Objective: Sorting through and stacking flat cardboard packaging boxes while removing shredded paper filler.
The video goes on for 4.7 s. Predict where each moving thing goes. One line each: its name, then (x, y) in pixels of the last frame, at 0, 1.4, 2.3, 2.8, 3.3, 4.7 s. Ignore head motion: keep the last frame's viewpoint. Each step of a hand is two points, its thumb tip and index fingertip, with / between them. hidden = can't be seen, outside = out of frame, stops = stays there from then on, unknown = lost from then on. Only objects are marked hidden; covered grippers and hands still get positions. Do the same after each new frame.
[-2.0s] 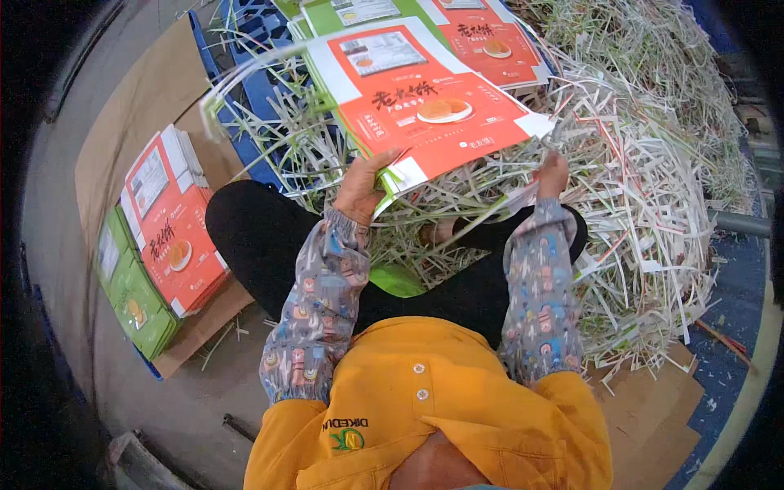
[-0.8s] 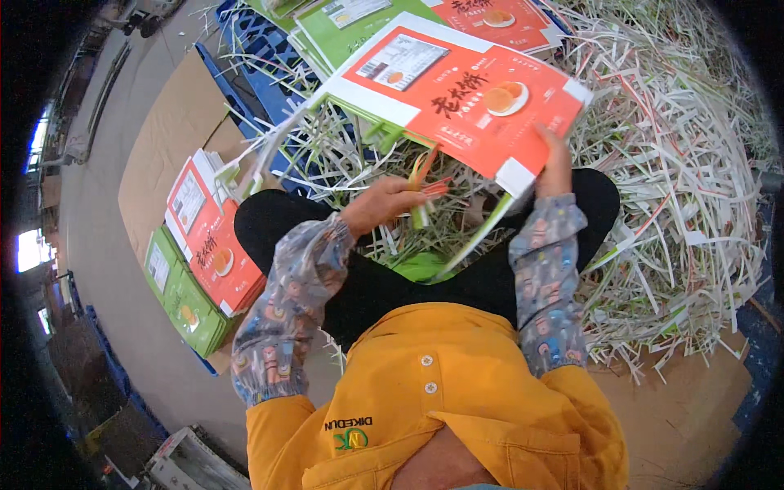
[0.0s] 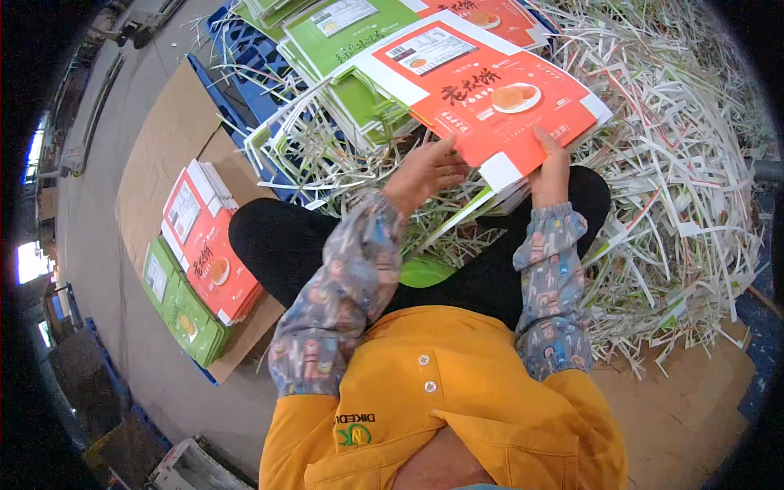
bundle of red flat box blanks: (475, 86) (397, 94) (423, 106) (448, 121) (460, 130) (503, 128)
left hand: (453, 139)/(462, 147) (371, 148)/(372, 138) (389, 168)/(397, 159) (353, 156)/(341, 157) (396, 161)/(396, 159) (416, 160)/(414, 174)
right hand: (539, 127)/(536, 120) (538, 105)/(523, 111) (544, 171)/(526, 163) (523, 169)/(522, 157) (542, 178)/(543, 164) (590, 178)/(586, 163)

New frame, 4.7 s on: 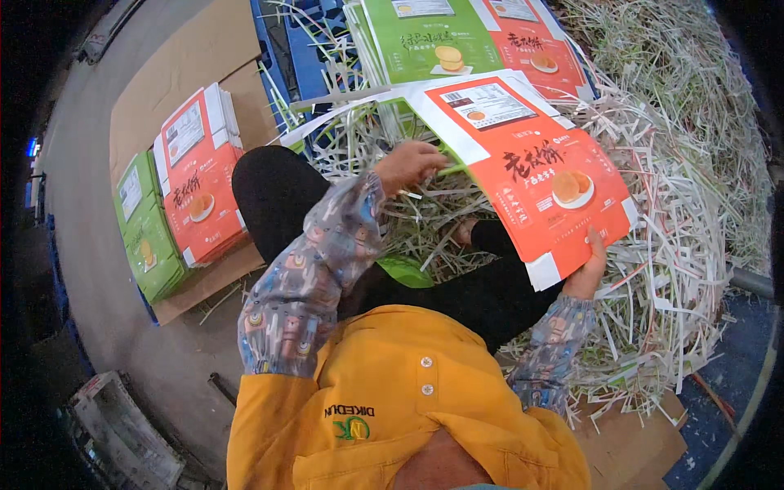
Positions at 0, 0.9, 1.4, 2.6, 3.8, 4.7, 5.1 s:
bundle of red flat box blanks: (533, 159) (534, 156) (535, 150) (557, 171) (469, 179) (424, 177) (402, 170)
left hand: (445, 159)/(439, 171) (359, 161)/(355, 158) (459, 140)/(459, 146) (367, 60)/(368, 61) (421, 197)/(424, 183) (360, 193)/(361, 171) (333, 175)/(335, 149)
right hand: (595, 229)/(593, 215) (598, 217)/(595, 204) (600, 219)/(598, 204) (641, 260)/(633, 240) (612, 240)/(604, 228) (509, 159)/(509, 149) (491, 148)/(490, 143)

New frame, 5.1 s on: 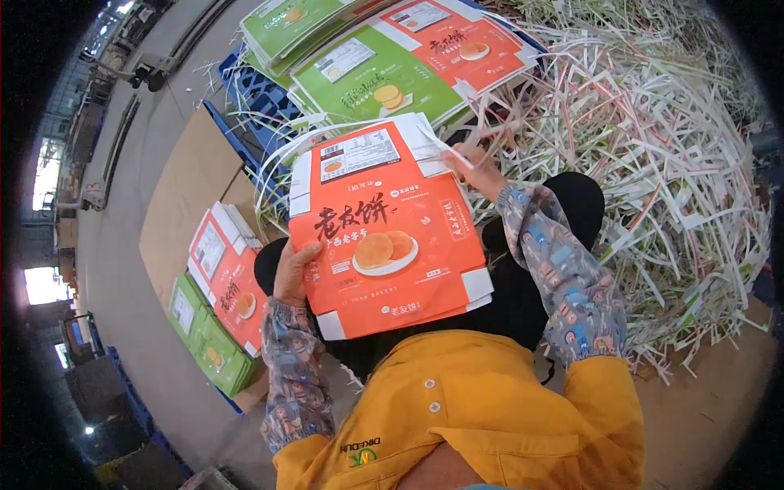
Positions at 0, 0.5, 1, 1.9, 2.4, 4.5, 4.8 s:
bundle of red flat box blanks: (374, 218) (287, 265) (289, 283) (294, 286) (298, 282) (302, 273) (300, 270)
left hand: (318, 246)/(314, 224) (228, 282)/(228, 259) (242, 314)/(240, 296) (243, 311)/(241, 290) (242, 311)/(241, 293) (243, 331)/(228, 324) (270, 344)/(273, 340)
right hand: (447, 159)/(446, 155) (426, 178)/(423, 180) (350, 271)/(355, 280) (365, 192)/(365, 139) (401, 167)/(399, 164) (308, 189)/(324, 182) (314, 183)/(324, 178)

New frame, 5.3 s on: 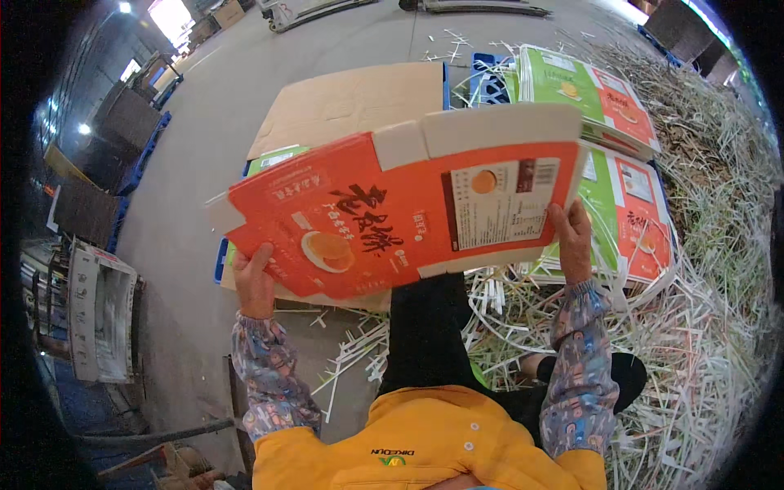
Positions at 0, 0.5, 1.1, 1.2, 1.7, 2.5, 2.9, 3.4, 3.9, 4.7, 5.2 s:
bundle of red flat box blanks: (404, 211) (391, 212) (317, 165) (341, 198) (344, 200) stops
bunch of white and green paper strips: (525, 195) (525, 195) (525, 195) (525, 195) (525, 195) (525, 195) (525, 195) (525, 195) (497, 212) (571, 239) hidden
left hand: (269, 244)/(261, 223) (288, 268)/(278, 250) (310, 248)/(303, 243) (322, 252)/(316, 249) (335, 249)/(332, 250) (336, 249)/(307, 256) (394, 254)/(395, 232) (456, 211)/(439, 186) (493, 254)/(476, 253) (512, 280)/(521, 267) (515, 241)/(517, 238)
right hand: (555, 208)/(552, 201) (550, 184)/(551, 179) (468, 131)/(475, 127) (483, 179)/(489, 178) (523, 262)/(526, 266) (521, 289)/(523, 294) (528, 294)/(532, 295) (593, 241)/(621, 215) (507, 262)/(521, 252) (606, 287)/(601, 265) (758, 355)/(762, 344)

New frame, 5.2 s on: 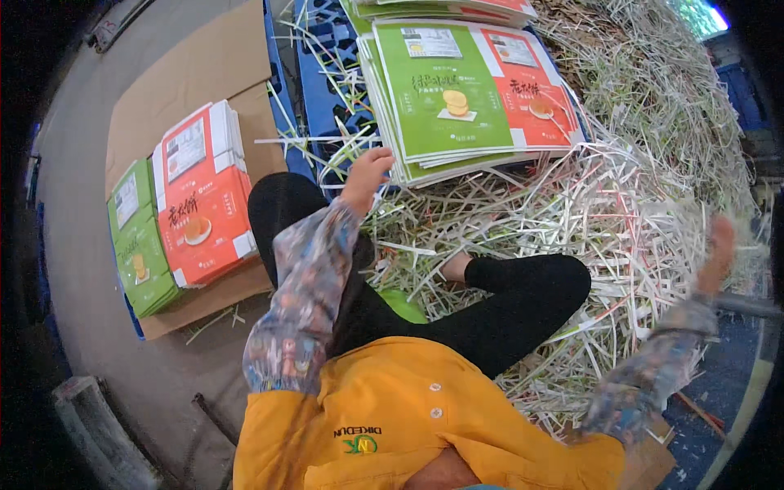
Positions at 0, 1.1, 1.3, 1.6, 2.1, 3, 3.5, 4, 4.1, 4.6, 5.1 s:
bundle of green and red printed sheets: (484, 86) (494, 76) (489, 80) (485, 81) (490, 82) (487, 82) (493, 81) (488, 77) (493, 75) (484, 140) (494, 137)
left hand: (391, 160)/(393, 155) (424, 169)/(427, 160) (431, 171)/(428, 160) (431, 168)/(430, 162) (430, 172)/(432, 164) (440, 166)/(442, 158) (429, 166)/(426, 159) (429, 141)/(433, 141) (420, 137)/(430, 140) (381, 129)/(367, 125) (379, 108)/(369, 105)
right hand: (716, 229)/(718, 218) (488, 141)/(487, 143) (481, 151)/(479, 154) (472, 153)/(470, 156) (489, 141)/(487, 141) (485, 154)/(479, 156) (479, 142)/(475, 143) (488, 133)/(483, 131) (498, 127)/(495, 125) (500, 238)/(493, 232) (491, 242)/(476, 236)

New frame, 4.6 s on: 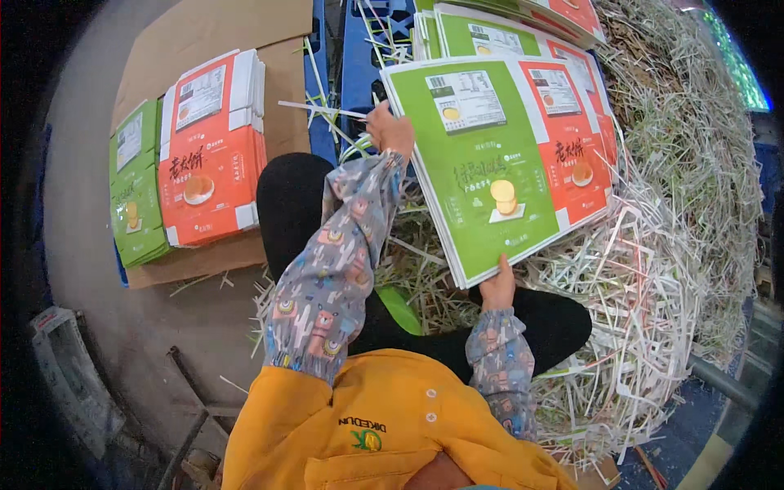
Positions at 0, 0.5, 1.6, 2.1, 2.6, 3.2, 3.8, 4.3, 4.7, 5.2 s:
bundle of green and red printed sheets: (521, 157) (528, 158) (528, 143) (528, 148) (524, 170) (520, 168) (517, 172) (520, 178) stops
left hand: (410, 115)/(395, 107) (410, 90)/(400, 84) (452, 209)/(450, 192) (439, 183)/(441, 173) (456, 234)/(454, 218) (442, 260)/(441, 261) (418, 265)/(415, 265) (438, 258)/(440, 248) (427, 200)/(424, 189) (421, 173)/(417, 175)
right hand: (507, 257)/(501, 248) (497, 258)/(482, 247) (511, 239)/(500, 226) (490, 258)/(487, 263) (512, 225)/(497, 215) (501, 225)/(494, 216) (501, 226)/(494, 218) (522, 238)/(516, 229) (517, 236)/(512, 228) (515, 240)/(508, 232)

